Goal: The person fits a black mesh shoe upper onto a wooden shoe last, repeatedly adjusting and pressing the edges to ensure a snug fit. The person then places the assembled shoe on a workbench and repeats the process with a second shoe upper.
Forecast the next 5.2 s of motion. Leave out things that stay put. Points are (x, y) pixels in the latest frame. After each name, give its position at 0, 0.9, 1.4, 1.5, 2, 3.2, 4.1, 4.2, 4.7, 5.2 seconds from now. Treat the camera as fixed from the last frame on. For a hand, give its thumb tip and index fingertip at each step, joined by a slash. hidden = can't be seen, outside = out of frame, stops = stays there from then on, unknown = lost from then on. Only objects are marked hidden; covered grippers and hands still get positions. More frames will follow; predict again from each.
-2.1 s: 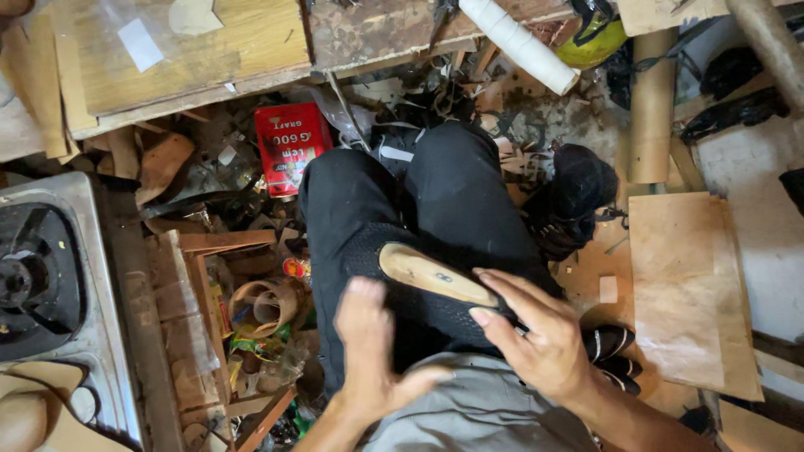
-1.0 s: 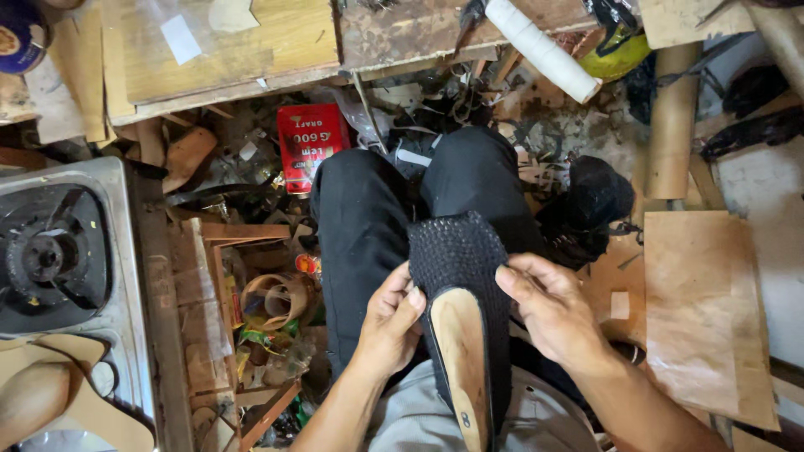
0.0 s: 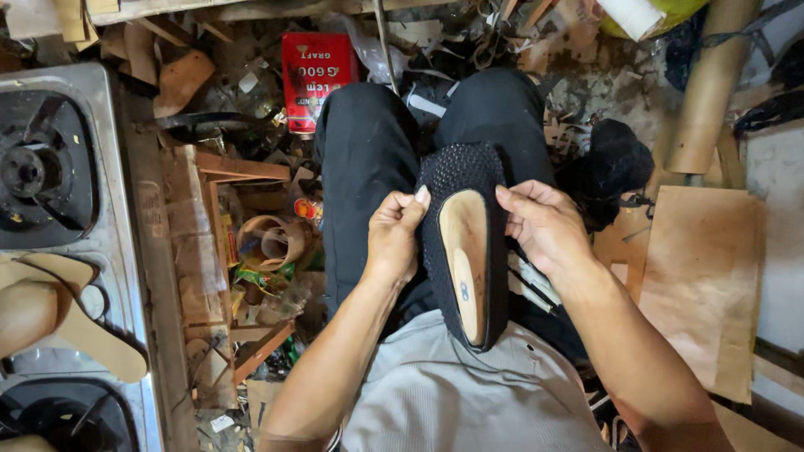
black mesh shoe upper: (464, 207) (455, 242) (464, 258) (462, 257) (462, 227) (464, 250) (442, 149) (436, 165) (443, 171) (446, 168)
wooden shoe last: (465, 245) (457, 296) (465, 303) (466, 300) (469, 275) (470, 297) (443, 144) (435, 159) (440, 166) (443, 160)
white-handled pincers: (534, 285) (534, 285) (534, 285) (534, 285) (534, 285) (534, 285) (504, 258) (519, 248) (553, 258) (553, 258)
left hand: (427, 180)/(424, 195) (406, 225)/(402, 235) (405, 230)/(471, 226) (400, 226)/(493, 231) (417, 215)/(437, 211) (410, 218)/(501, 232) (482, 192)/(462, 140) (486, 195)/(476, 144) (488, 199)/(470, 156) (491, 193)/(474, 145)
right hand: (492, 175)/(494, 180) (494, 221)/(499, 223) (504, 232)/(502, 229) (503, 228)/(505, 230) (490, 198)/(490, 194) (505, 218)/(489, 212) (513, 282)/(513, 242) (522, 273)/(519, 237) (522, 171)/(533, 140) (542, 141)/(550, 126)

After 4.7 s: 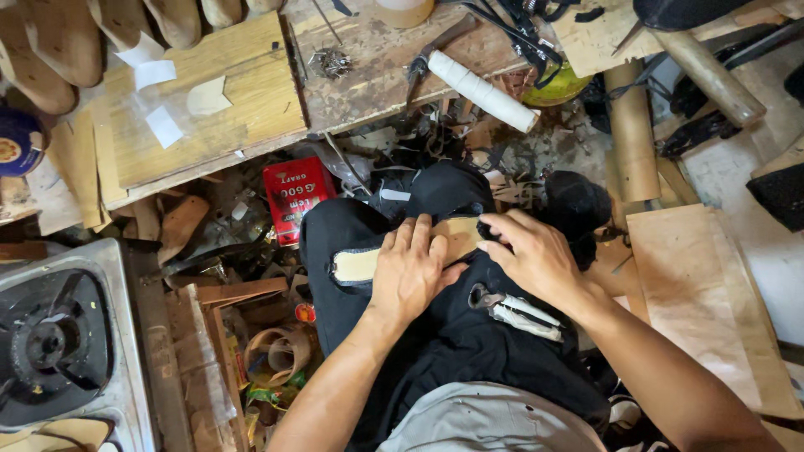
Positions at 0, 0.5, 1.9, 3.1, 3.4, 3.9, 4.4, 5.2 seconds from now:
black mesh shoe upper: (415, 256) (417, 252) (388, 249) (384, 266) (369, 276) (361, 277) (366, 281) (375, 311)
wooden shoe last: (412, 251) (413, 246) (413, 277) (406, 288) (396, 282) (388, 273) (396, 274) (393, 289)
left hand: (461, 270)/(435, 238) (462, 264)/(436, 227) (346, 263)/(358, 229) (335, 230)/(336, 234) (314, 226)/(315, 232) (302, 228)/(301, 236) (306, 240)/(307, 238) (300, 256)/(299, 269)
right hand: (480, 242)/(482, 214) (490, 212)/(493, 199) (464, 359)/(454, 277) (458, 350)/(450, 278) (477, 302)/(447, 274) (482, 308)/(447, 276) (467, 329)/(451, 279) (464, 333)/(439, 276)

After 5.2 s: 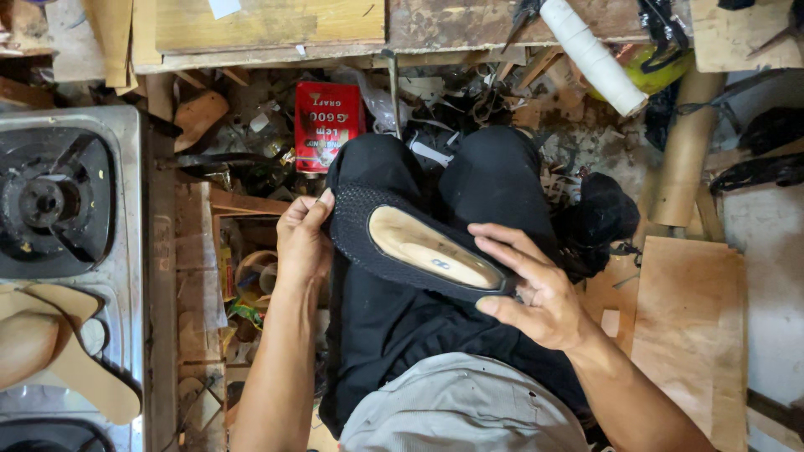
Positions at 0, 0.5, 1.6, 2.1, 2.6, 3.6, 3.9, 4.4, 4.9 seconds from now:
black mesh shoe upper: (396, 261) (409, 219) (433, 254) (431, 245) (529, 265) (514, 175) (534, 145) (583, 188) (405, 207)
wooden shoe last: (421, 244) (411, 243) (460, 224) (461, 217) (430, 226) (452, 222) (457, 207) (469, 216) (456, 223)
left hand: (329, 184)/(325, 197) (317, 189)/(317, 204) (317, 203)/(345, 197) (319, 202)/(349, 196) (341, 217)/(347, 203) (411, 249)/(407, 196) (425, 253)/(456, 178) (442, 260)/(467, 189) (381, 226)/(376, 185)
right hand: (485, 306)/(475, 243) (474, 310)/(472, 233) (561, 267)/(549, 223) (563, 226)/(536, 209) (571, 222)/(550, 208) (563, 212)/(553, 207) (577, 202)/(565, 196) (676, 207)/(646, 204) (534, 274)/(543, 253)

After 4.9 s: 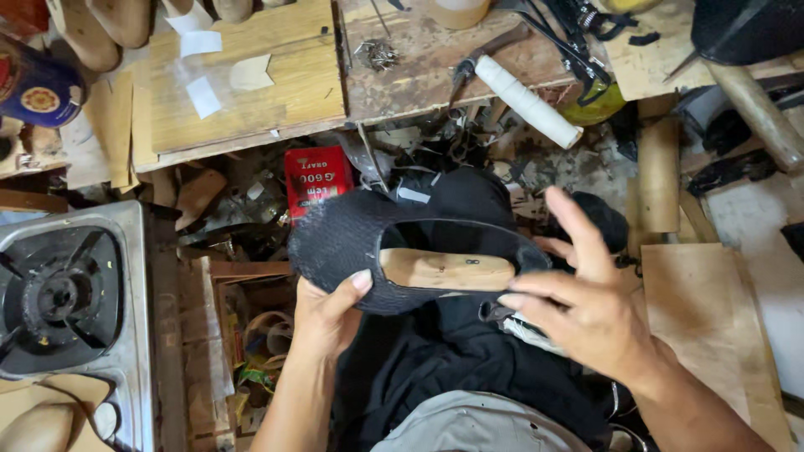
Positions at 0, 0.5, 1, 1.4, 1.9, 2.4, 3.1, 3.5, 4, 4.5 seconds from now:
black mesh shoe upper: (383, 257) (468, 297) (505, 272) (476, 264) (477, 268) (485, 279) (487, 283) (487, 284) (484, 291) (477, 293)
left hand: (366, 277)/(358, 239) (420, 331)/(410, 215) (432, 287)/(432, 251) (402, 273)/(402, 263) (394, 266)/(384, 277) (404, 284)/(393, 264) (418, 286)/(425, 270) (432, 291)/(427, 280) (411, 299)/(417, 283) (406, 302)/(410, 284)
right hand: (510, 304)/(513, 284) (519, 309)/(523, 258) (582, 266)/(581, 221) (563, 251)/(555, 222) (569, 236)/(552, 225) (581, 249)/(564, 236) (582, 252)/(572, 237) (589, 254)/(581, 236) (575, 262)/(571, 242) (569, 266)/(564, 249)

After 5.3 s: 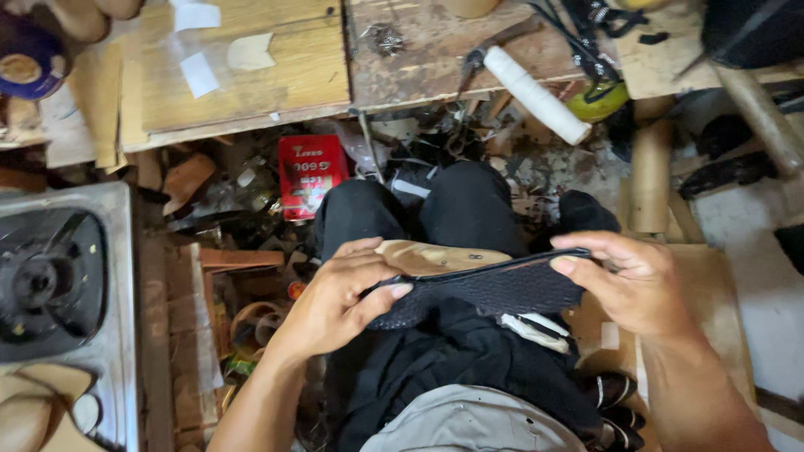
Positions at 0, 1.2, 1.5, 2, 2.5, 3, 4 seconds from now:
black mesh shoe upper: (475, 289) (453, 294) (455, 285) (454, 291) (450, 280) (456, 285) (451, 304)
left hand: (400, 297)/(406, 281) (348, 316)/(363, 305) (357, 310)/(366, 295) (373, 293)/(367, 288) (372, 290)/(376, 282) (392, 291)/(379, 292) (386, 301)/(365, 309)
right hand: (564, 266)/(560, 242) (557, 339)/(564, 341) (548, 306)/(555, 306) (542, 263)/(546, 233) (546, 252)/(549, 223) (549, 261)/(561, 230) (544, 269)/(549, 242)

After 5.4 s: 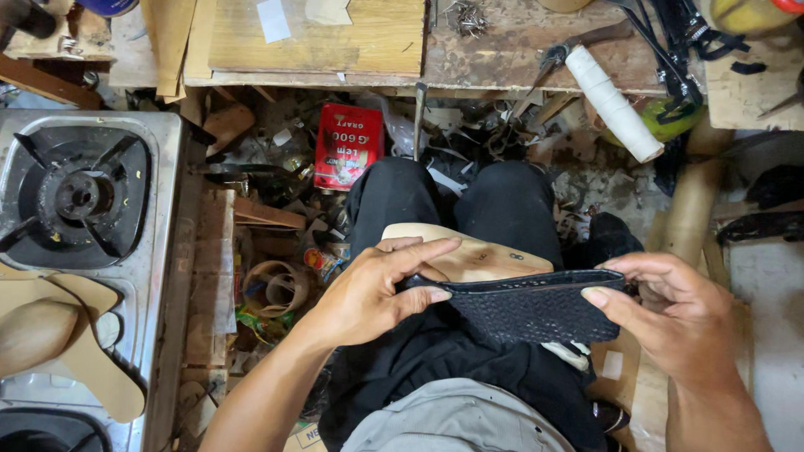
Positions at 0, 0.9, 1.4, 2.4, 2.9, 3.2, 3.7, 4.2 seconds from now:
black mesh shoe upper: (515, 305) (494, 315) (486, 317) (489, 316) (480, 313) (476, 309) (496, 293) (491, 287)
left hand: (438, 301)/(460, 239) (410, 300)/(431, 253) (398, 297)/(423, 281) (420, 309)/(436, 255) (398, 312)/(425, 253) (400, 305)/(420, 245) (378, 300)/(389, 257) (337, 324)/(390, 215)
right hand: (598, 297)/(610, 267) (600, 315)/(611, 289) (608, 312)/(615, 285) (591, 319)/(602, 291) (576, 317)/(591, 291) (577, 317)/(592, 291) (617, 302)/(637, 285) (625, 291)/(637, 277)

